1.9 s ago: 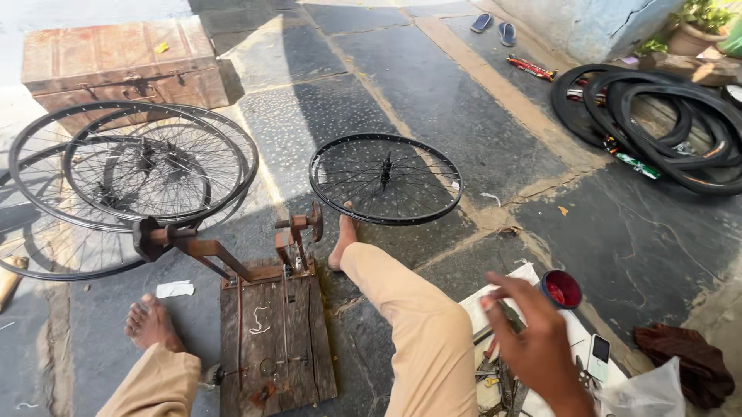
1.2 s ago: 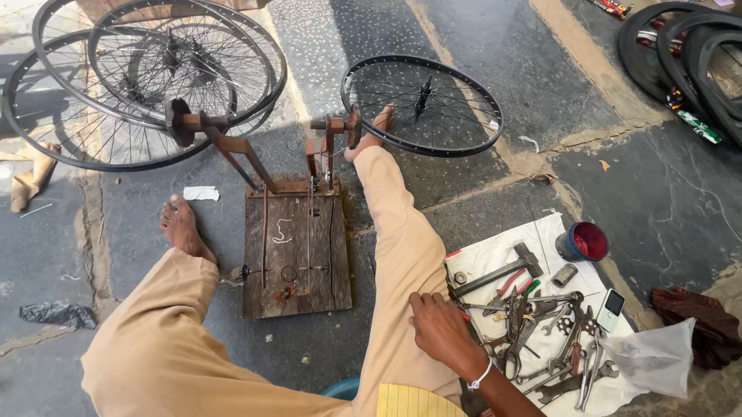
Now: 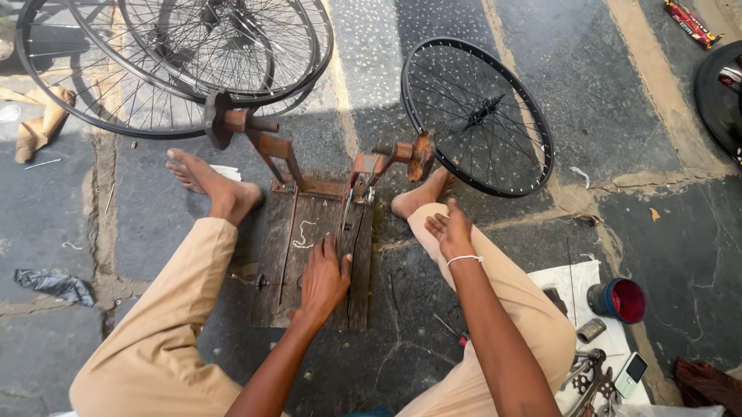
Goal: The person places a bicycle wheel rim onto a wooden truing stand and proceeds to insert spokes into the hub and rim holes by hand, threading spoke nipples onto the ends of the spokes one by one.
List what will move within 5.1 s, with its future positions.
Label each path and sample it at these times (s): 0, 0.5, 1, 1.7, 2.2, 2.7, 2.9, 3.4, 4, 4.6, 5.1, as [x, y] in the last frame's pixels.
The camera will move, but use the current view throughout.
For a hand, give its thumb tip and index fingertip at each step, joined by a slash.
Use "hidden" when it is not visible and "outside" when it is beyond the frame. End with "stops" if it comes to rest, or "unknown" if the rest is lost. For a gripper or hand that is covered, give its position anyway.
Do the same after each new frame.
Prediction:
black spoked bicycle wheel: [480, 114] [502, 85] [441, 79] [387, 85] [367, 96] [354, 103] [354, 103] [347, 104] [352, 106] [335, 130] [333, 157]
left hand: [347, 255]/[330, 234] [344, 275]/[333, 251] [236, 148]/[230, 130] [205, 108]/[237, 141] [211, 106]/[236, 124] [219, 114]/[236, 158] [205, 104]/[234, 142] [184, 96]/[229, 131] [186, 95]/[234, 135] [318, 169]/[302, 155] [317, 187]/[312, 149]
right hand: [451, 198]/[445, 206] [517, 128]/[518, 137] [469, 23]/[473, 50] [388, 92]/[408, 104] [342, 215]/[362, 224] [323, 258]/[345, 266] [326, 259]/[346, 264] [322, 263]/[339, 262] [325, 266]/[342, 263] [298, 330]/[312, 320] [454, 159]/[444, 149]

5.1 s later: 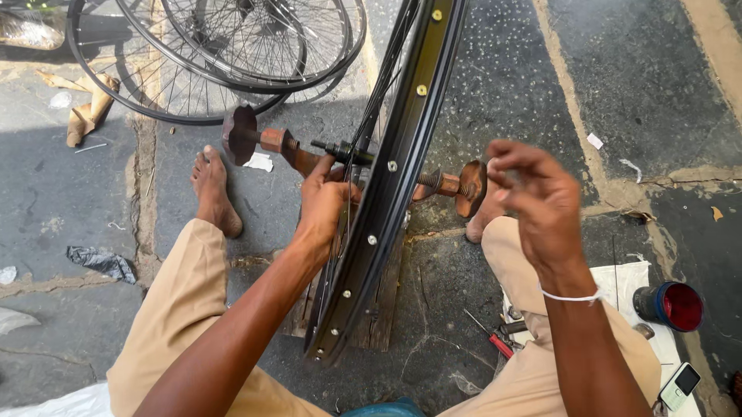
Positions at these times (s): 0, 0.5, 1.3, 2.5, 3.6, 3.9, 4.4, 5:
black spoked bicycle wheel: [373, 160] [336, 156] [328, 157] [343, 156] [338, 162] [335, 161] [338, 161] [343, 165]
left hand: [357, 192]/[353, 152] [325, 174]/[334, 158] [334, 206]/[320, 152] [347, 210]/[342, 156] [317, 203]/[307, 159] [311, 196]/[304, 158] [333, 187]/[332, 156] [335, 177]/[339, 156]
right hand: [509, 171]/[496, 159] [495, 186]/[490, 157] [494, 197]/[488, 164] [510, 188]/[498, 159] [539, 198]/[535, 155] [515, 205]/[516, 161] [490, 223]/[498, 161] [538, 162]/[497, 168]

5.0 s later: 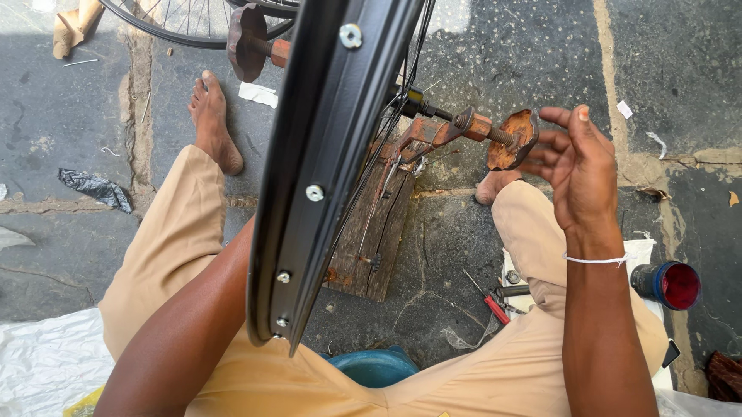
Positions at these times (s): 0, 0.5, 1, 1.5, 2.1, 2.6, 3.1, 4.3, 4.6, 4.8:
black spoked bicycle wheel: [362, 95] [371, 87] [364, 81] [376, 88] [368, 90] [456, 90] stops
left hand: [353, 107]/[357, 85] [352, 117]/[359, 103] [341, 110]/[349, 106] [338, 122]/[342, 122] [230, 74]/[217, 81] [298, 89]/[297, 80] outside [306, 47]/[299, 21] outside outside
right hand: [581, 109]/[531, 115] [572, 108]/[504, 127] [568, 108]/[500, 130] [582, 107]/[499, 137] [654, 126]/[577, 128] [617, 115]/[556, 119] [524, 138]/[498, 161] [515, 151]/[507, 156] [524, 136]/[515, 144] [509, 128]/[500, 139]

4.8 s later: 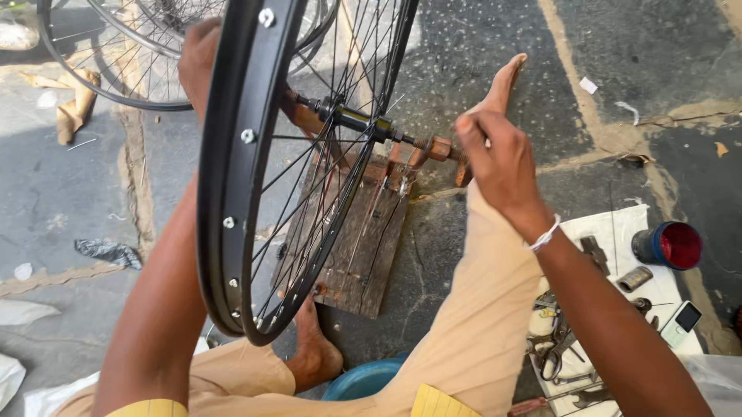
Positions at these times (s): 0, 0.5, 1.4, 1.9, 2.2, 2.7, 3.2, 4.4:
left hand: [254, 37]/[252, 30] [284, 69]/[262, 62] [274, 59]/[262, 61] [274, 33]/[264, 49] [257, 35]/[259, 45] [264, 62]/[257, 57] [262, 60]/[261, 61] [258, 39]/[255, 51]
right hand: [458, 124]/[458, 136] [459, 134]/[455, 152] [454, 131]/[462, 150] [447, 142]/[466, 134] [463, 0]/outside [356, 277]/[327, 251] [439, 158]/[453, 142] [439, 147]/[456, 127]

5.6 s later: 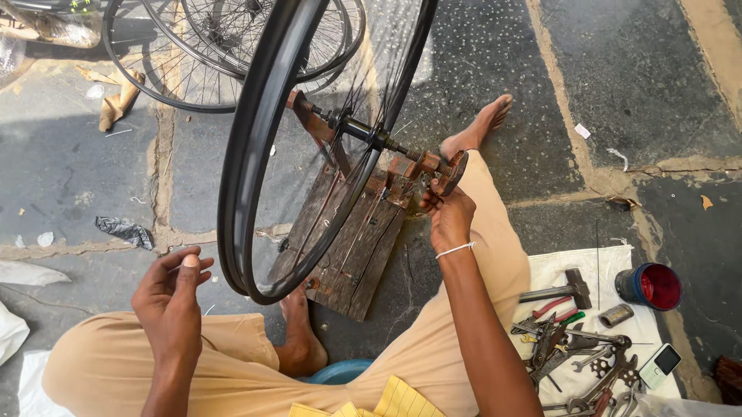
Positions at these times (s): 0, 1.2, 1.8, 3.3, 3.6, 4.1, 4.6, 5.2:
black spoked bicycle wheel: [351, 127] [360, 144] [361, 144] [384, 156] [385, 157] [396, 160] [402, 162] [405, 161]
wooden truing stand with rusty metal arms: [350, 226] [357, 235] [356, 234] [425, 225] stops
round metal spoke wrench: hidden hidden hidden [299, 238] [300, 231] [286, 236] [290, 245] [315, 223]
left hand: [191, 257]/[195, 250] [292, 320]/[291, 307] [309, 299]/[295, 284] [254, 262]/[263, 262] [248, 261]/[251, 256] [255, 256]/[254, 249] [265, 258]/[261, 243] [288, 233]/[289, 218]
right hand: [436, 184]/[435, 183] [345, 240]/[372, 261] [345, 241]/[371, 262] [297, 264]/[304, 238] [299, 252]/[303, 224] [292, 261]/[263, 230] [280, 246]/[285, 227] [313, 238]/[314, 208]

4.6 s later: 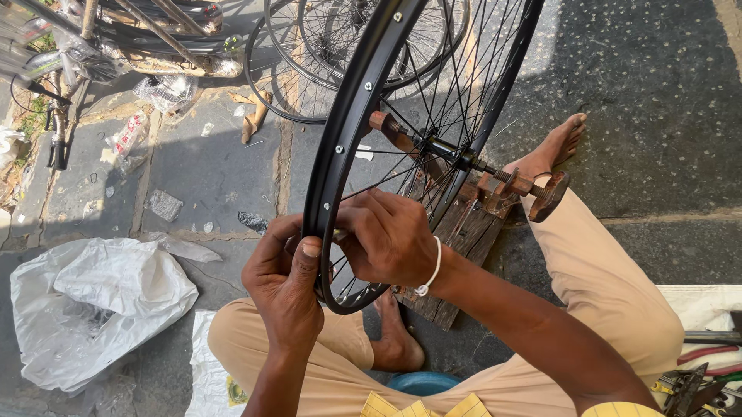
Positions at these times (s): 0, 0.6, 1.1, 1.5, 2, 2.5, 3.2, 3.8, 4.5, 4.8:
black spoked bicycle wheel: [438, 149] [444, 147] [451, 147] [455, 144] [436, 142] [442, 146] [449, 145] [451, 143] [449, 138] [457, 139]
round metal spoke wrench: [340, 229] [357, 211] [366, 202] [391, 233] [355, 234] [349, 238] [353, 238] [365, 226] [367, 215] [371, 224]
left hand: [312, 239]/[316, 225] [326, 219]/[333, 204] [335, 221]/[337, 206] [320, 222]/[320, 199] [319, 253]/[320, 234] [324, 246]/[328, 235] [329, 243]/[332, 231] [325, 242]/[348, 218] [341, 225]/[350, 221] [345, 228]/[353, 223]
right hand: [334, 229]/[334, 212] [360, 225]/[355, 196] [367, 205]/[372, 183] [383, 266]/[394, 235] [348, 258]/[358, 232] [355, 260]/[345, 221] [352, 252]/[346, 224] [366, 237]/[369, 211] [372, 230]/[370, 198] [378, 238]/[356, 200]

